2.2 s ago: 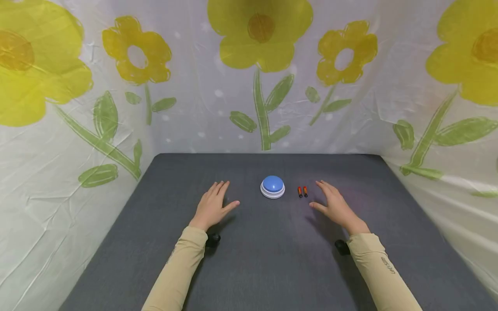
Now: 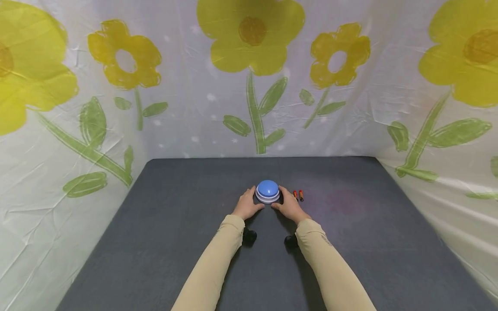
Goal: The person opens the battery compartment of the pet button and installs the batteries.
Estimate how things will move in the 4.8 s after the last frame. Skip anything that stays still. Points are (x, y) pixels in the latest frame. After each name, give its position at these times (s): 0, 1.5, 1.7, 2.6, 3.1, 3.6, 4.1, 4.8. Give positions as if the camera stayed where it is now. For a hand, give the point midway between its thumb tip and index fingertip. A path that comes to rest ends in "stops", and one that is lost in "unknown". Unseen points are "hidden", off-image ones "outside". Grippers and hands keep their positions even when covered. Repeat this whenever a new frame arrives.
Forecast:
blue and white pet button: (268, 192) (262, 186) (262, 188) (261, 193) (261, 199) (261, 202) stops
left hand: (255, 195) (249, 187) (249, 189) (251, 194) (253, 200) stops
right hand: (271, 195) (267, 187) (267, 185) (265, 186) (266, 195) (266, 197) (261, 195) (260, 195)

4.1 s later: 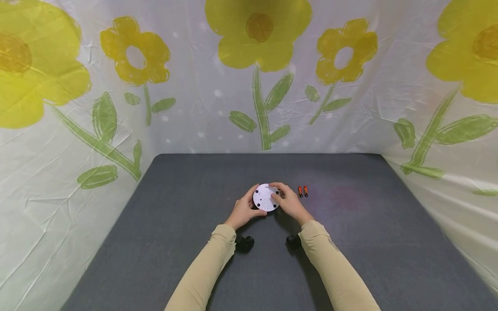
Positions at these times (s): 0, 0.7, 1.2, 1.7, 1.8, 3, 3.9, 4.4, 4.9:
white battery cover: (267, 192) (267, 192) (267, 193) (266, 194) (266, 194) (319, 189) (345, 201) (345, 201) hidden
right hand: (266, 190) (265, 190) (266, 189) (265, 191) (266, 192) (319, 186) (347, 200) (349, 197) (323, 180)

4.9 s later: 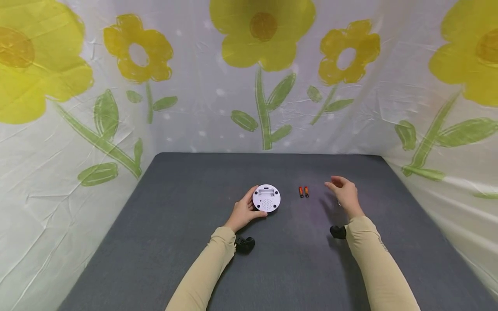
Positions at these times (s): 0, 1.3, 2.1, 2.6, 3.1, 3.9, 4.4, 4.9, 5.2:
orange and black battery: (307, 191) (307, 191) (315, 187) (289, 180) (272, 189) (266, 191) stops
right hand: (324, 181) (302, 194) (313, 189) (287, 181) (271, 188) stops

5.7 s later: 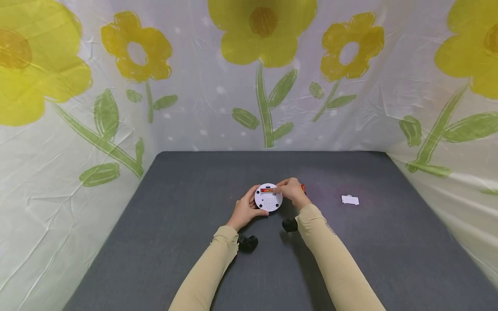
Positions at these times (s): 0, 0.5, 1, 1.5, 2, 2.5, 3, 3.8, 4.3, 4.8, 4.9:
orange and black battery: (303, 188) (303, 188) (303, 188) (303, 188) (305, 189) (305, 189) (303, 190) (285, 181) (279, 181) (275, 186) (270, 186)
right hand: (270, 189) (270, 188) (279, 189) (298, 184) (299, 191) (299, 192) (301, 192) (280, 181) (276, 179) (269, 183) (266, 186)

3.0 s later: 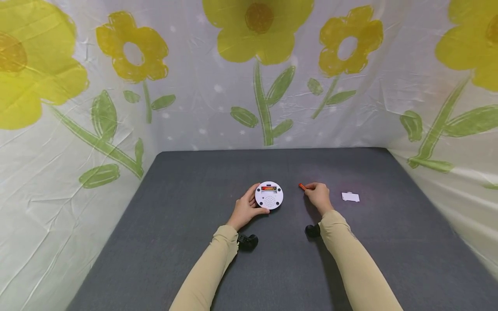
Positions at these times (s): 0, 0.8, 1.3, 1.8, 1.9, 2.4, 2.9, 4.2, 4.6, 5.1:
orange and black battery: (303, 187) (283, 179) (277, 180) (274, 184) (269, 185) (265, 190) (265, 191) stops
right hand: (301, 190) (280, 179) (275, 177) (268, 181) (265, 184) (260, 189) stops

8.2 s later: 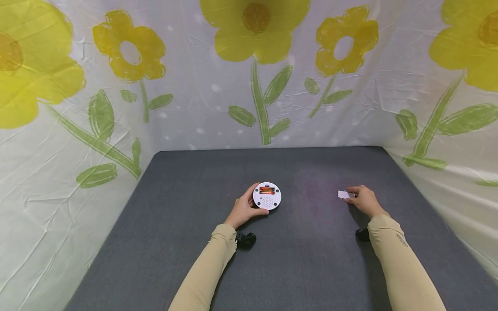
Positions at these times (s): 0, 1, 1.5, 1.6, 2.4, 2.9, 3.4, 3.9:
white battery cover: (345, 194) (342, 193) (318, 182) (314, 182) (277, 183) (268, 189) stops
right hand: (341, 196) (339, 195) (316, 183) (312, 183) (275, 184) (266, 189) stops

